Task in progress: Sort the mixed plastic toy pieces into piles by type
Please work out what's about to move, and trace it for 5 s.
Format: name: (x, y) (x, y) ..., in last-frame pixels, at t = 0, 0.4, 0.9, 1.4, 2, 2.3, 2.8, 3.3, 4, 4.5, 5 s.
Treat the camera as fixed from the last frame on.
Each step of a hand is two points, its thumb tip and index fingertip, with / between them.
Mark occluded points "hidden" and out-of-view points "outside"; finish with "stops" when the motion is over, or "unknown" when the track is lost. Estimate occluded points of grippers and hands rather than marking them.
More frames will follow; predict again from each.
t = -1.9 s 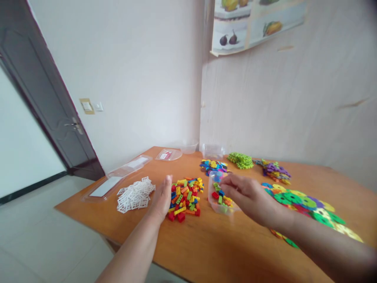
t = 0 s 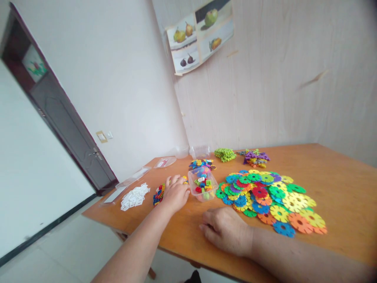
left hand: (188, 191)/(191, 191) (186, 185)/(188, 185) (188, 176)/(192, 175) (166, 189)/(172, 182) (170, 195)/(176, 187) (175, 187)/(177, 182) (184, 184)/(186, 178) (174, 196)/(177, 192) (190, 179)/(191, 178) (171, 180)/(173, 180) (158, 199)/(166, 192)

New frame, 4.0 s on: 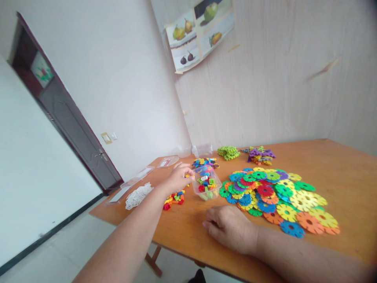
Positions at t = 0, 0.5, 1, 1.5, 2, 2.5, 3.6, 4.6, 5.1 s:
left hand: (193, 178)/(194, 177) (173, 179)/(175, 179) (161, 198)/(169, 191) (164, 195)/(169, 189) (191, 177)/(193, 169) (172, 185)/(174, 182) (185, 167)/(185, 165) (178, 180)/(178, 181) (178, 181)/(178, 181)
right hand: (209, 224)/(214, 231) (209, 224)/(215, 230) (209, 224)/(218, 232) (209, 224)/(217, 230) (209, 224)/(217, 230) (208, 224)/(216, 230) (208, 224)/(216, 231) (214, 205)/(210, 201) (217, 195)/(214, 185)

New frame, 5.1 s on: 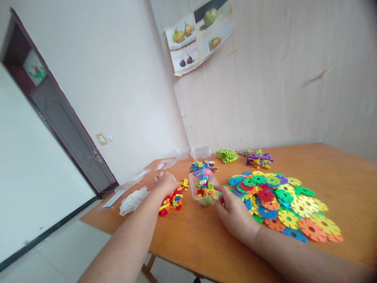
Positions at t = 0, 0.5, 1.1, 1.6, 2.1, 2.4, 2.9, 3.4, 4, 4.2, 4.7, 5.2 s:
small yellow toy brick: hidden hidden hidden (185, 182) (192, 171) hidden hidden hidden hidden hidden hidden hidden
left hand: (176, 185)/(176, 185) (186, 175)/(186, 177) (182, 183)/(184, 180) (183, 183)/(184, 183) (190, 168)/(191, 166) (179, 173)/(180, 171) (165, 195)/(168, 187) (168, 188)/(169, 181) (192, 168)/(193, 168) (181, 171)/(182, 171) (173, 184)/(172, 186) (177, 174)/(177, 175)
right hand: (217, 200)/(213, 189) (216, 200)/(212, 202) (213, 200)/(209, 199) (213, 200)/(208, 202) (213, 201)/(208, 201) (214, 201)/(208, 202) (213, 202)/(208, 203) (214, 202)/(209, 203) (214, 202)/(209, 203) (214, 202)/(209, 204) (214, 201)/(208, 202) (214, 202)/(208, 201)

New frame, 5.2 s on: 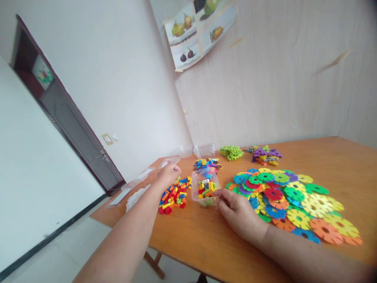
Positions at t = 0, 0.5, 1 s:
left hand: (180, 172)/(181, 173) (189, 168)/(190, 169) (176, 193)/(180, 183)

